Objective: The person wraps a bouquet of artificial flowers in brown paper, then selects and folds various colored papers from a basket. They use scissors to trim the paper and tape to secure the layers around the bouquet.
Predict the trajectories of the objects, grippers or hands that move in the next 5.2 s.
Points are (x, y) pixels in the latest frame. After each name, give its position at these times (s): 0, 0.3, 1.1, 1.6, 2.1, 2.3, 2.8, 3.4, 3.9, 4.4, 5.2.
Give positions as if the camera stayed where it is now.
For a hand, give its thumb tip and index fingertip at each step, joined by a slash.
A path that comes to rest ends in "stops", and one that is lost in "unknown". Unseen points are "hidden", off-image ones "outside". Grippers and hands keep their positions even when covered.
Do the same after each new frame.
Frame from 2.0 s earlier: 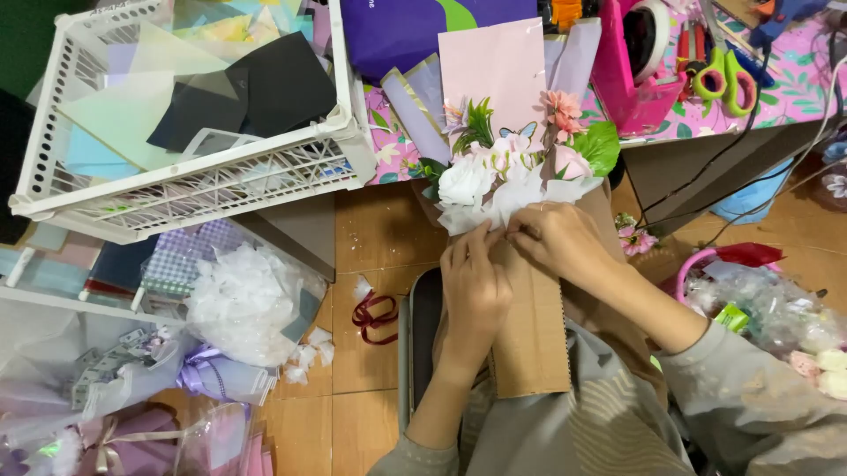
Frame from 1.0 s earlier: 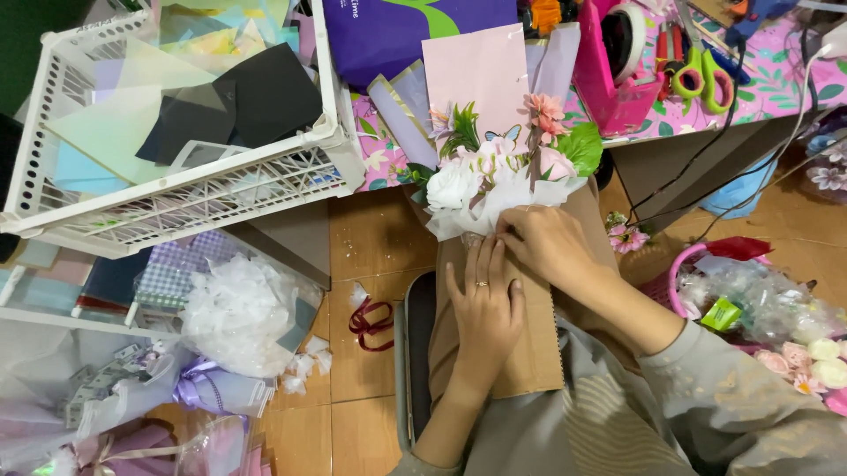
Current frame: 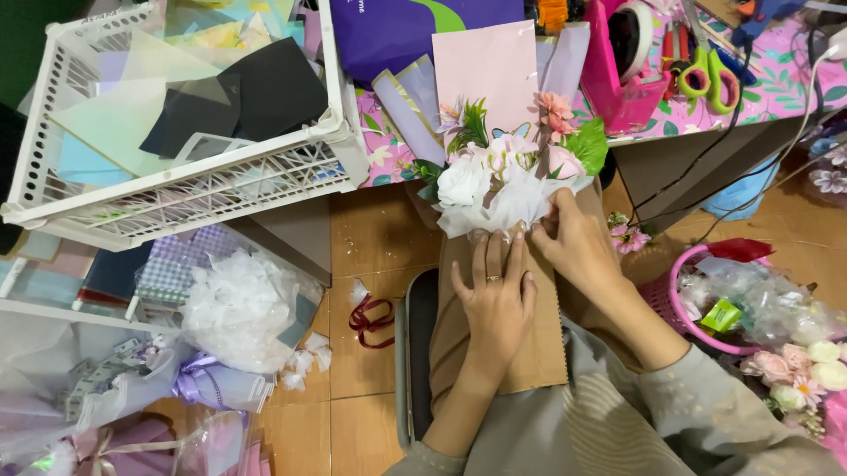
strip of clear tape: hidden hidden hidden hidden hidden hidden (636, 74) (662, 95) (674, 116) (674, 139) (640, 145)
left hand: (527, 274)/(520, 235) (528, 274)/(522, 236) (526, 274)/(507, 235) stops
right hand: (534, 233)/(551, 219) (538, 226)/(555, 226) (539, 224)/(547, 226) (573, 200)/(575, 190) (648, 66)/(647, 91) (639, 66)/(634, 84) (647, 60)/(651, 66) (665, 102)/(683, 94) (672, 120)/(684, 129) (681, 142)/(686, 148) (638, 149)/(654, 144)

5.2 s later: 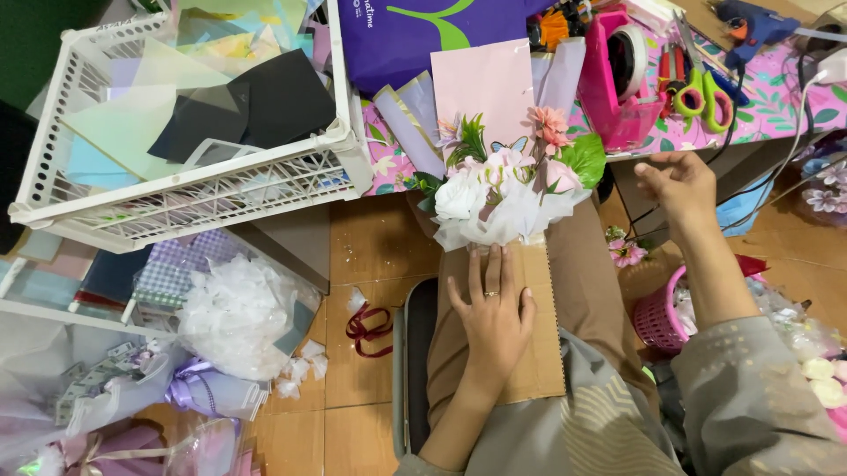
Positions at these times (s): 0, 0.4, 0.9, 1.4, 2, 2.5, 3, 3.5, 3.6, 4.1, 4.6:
strip of clear tape: (641, 160) (636, 148) (652, 132) (644, 173) (567, 316) (570, 324) (561, 318) (565, 324) (563, 321) (543, 292) (540, 276)
left hand: (525, 289)/(507, 249) (526, 290)/(508, 251) (528, 291)/(510, 252) (527, 296)/(518, 258) (562, 328)/(556, 330) (568, 342)/(561, 329) (548, 327)/(541, 332) (536, 323)/(526, 335) (535, 323)/(526, 334) (506, 301)/(507, 304) (496, 291)/(503, 275)
right hand: (639, 164)/(655, 159) (637, 140)/(653, 147) (658, 130)/(659, 136) (665, 180)/(675, 188) (602, 330)/(605, 332) (598, 330)/(607, 339) (591, 329)/(590, 334) (600, 327)/(601, 331) (600, 323)/(595, 324) (588, 304)/(575, 297) (582, 284)/(578, 276)

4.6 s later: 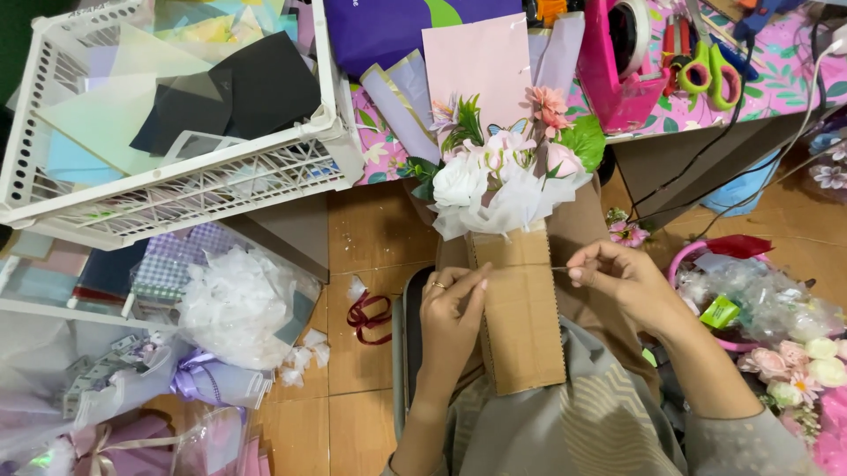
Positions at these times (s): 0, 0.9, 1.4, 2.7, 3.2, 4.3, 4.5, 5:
strip of clear tape: (529, 267) (515, 228) stops
left hand: (483, 284)/(491, 267) (485, 235)/(472, 243) (489, 236)/(476, 242) (485, 236)/(474, 246) (482, 235)/(465, 242) (471, 239)/(461, 232) (470, 249)/(459, 239) (522, 277)/(496, 242)
right hand: (573, 274)/(569, 265) (543, 225)/(552, 208) (545, 222)/(556, 213) (542, 224)/(544, 220) (543, 222)/(545, 218) (549, 223)/(555, 213) (548, 226)/(553, 221) (548, 243)/(556, 219)

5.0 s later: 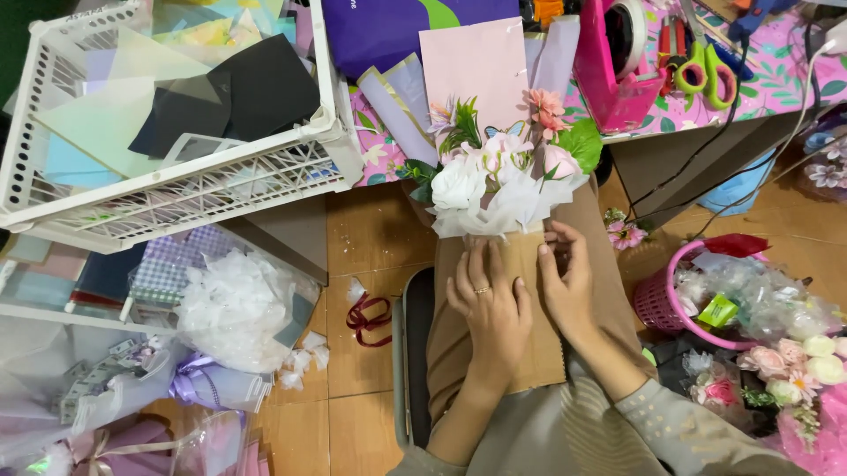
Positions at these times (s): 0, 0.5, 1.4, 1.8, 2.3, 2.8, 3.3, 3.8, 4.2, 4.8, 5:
long black paper sheet: (257, 90) (257, 90) (257, 90) (257, 90) (257, 90) (257, 90) (257, 90) (257, 90) (257, 90) (199, 62) (174, 11)
left hand: (520, 281)/(493, 246) (524, 276)/(498, 241) (519, 272)/(500, 237) (520, 272)/(501, 238) (521, 272)/(497, 237) (521, 273)/(498, 237) (519, 274)/(499, 238) (372, 290)/(373, 270) (289, 318)/(288, 303) (246, 341)/(240, 327) (248, 333)/(243, 318)
right hand: (545, 246)/(553, 222) (540, 256)/(531, 227) (526, 263)/(507, 235) (530, 265)/(517, 230) (535, 265)/(519, 230) (538, 267)/(520, 229) (538, 265)/(520, 230) (541, 169)/(523, 156) (327, 135)/(310, 114) outside outside

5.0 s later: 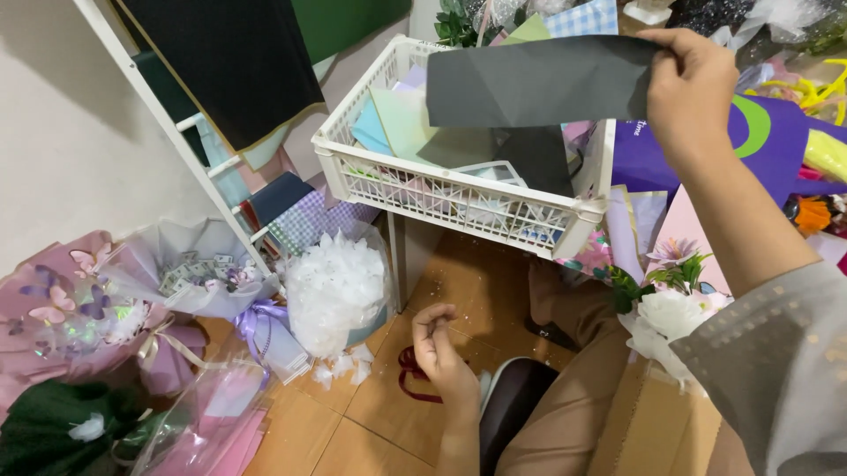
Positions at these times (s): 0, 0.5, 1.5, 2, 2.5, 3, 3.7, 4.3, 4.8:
long black paper sheet: (540, 82) (507, 158) stops
translucent dark gray sheet: hidden (515, 140) (522, 133) (608, 53) (508, 97) (474, 127) (487, 131) (493, 124) (492, 123)
light green paper sheet: (527, 32) (527, 32) (527, 32) (527, 32) (527, 32) (527, 32) (527, 32) (524, 60) (518, 57)
left hand: (439, 325)/(447, 311) (460, 319)/(470, 310) (485, 316)/(494, 304) (486, 317)/(495, 305) (478, 253)/(480, 233) (474, 112)/(465, 98) (455, 112)/(455, 107) stops
right hand: (670, 57)/(638, 39) (553, 151)/(532, 122) (586, 124)/(579, 132) (705, 5)/outside (535, 140)/(515, 146) (561, 117)/(550, 111) (567, 91)/(579, 68) (550, 101)/(571, 86) (554, 93)/(558, 89)

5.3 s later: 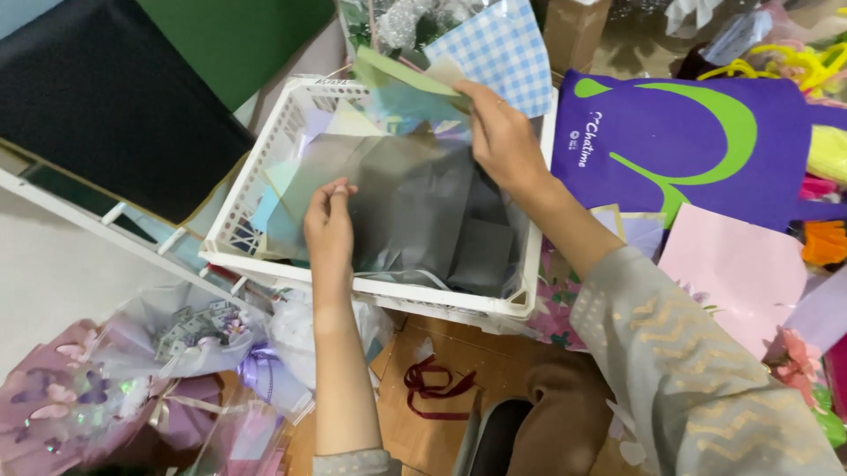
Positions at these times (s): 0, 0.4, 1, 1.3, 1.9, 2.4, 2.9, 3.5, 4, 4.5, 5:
translucent dark gray sheet: (384, 205) (372, 210) (284, 217) (284, 217) (284, 217) (284, 217) hidden hidden hidden hidden hidden
light green paper sheet: (410, 79) (472, 39) (399, 178) (428, 216) stops
pale blue gold-edged translucent sheets: (410, 106) (429, 119) (429, 102) (442, 113) (439, 116) (429, 63) (362, 179) (369, 188) (355, 192) hidden hidden
blue gingham paper sheet: (496, 59) (496, 59) (496, 59) (496, 59) (496, 59) (496, 59) (496, 59) (487, 65) (422, 82) (311, 203) (321, 210)
pink translucent paper sheet: hidden (404, 88) (404, 88) (404, 88) (404, 88) (404, 88) (404, 88) (413, 100) (392, 95) (357, 173) (352, 172)
left hand: (339, 190)/(353, 191) (336, 193)/(344, 182) (327, 190)/(296, 182) (337, 193)/(305, 180) (340, 196)/(314, 179) (320, 192)/(311, 176) (301, 183)/(279, 185) (329, 196)/(291, 181) (334, 200)/(297, 184) (298, 182)/(284, 167) (309, 222)/(225, 207)
right hand: (475, 110)/(457, 85) (530, 59)/(523, 42) (479, 117)/(477, 90) (520, 114)/(523, 87) (504, 126)/(508, 123) (511, 54)/(520, 61) (465, 176)/(442, 163) (468, 155)/(510, 133) (452, 171)/(456, 152) (416, 271)/(404, 229) (413, 245)/(407, 185)

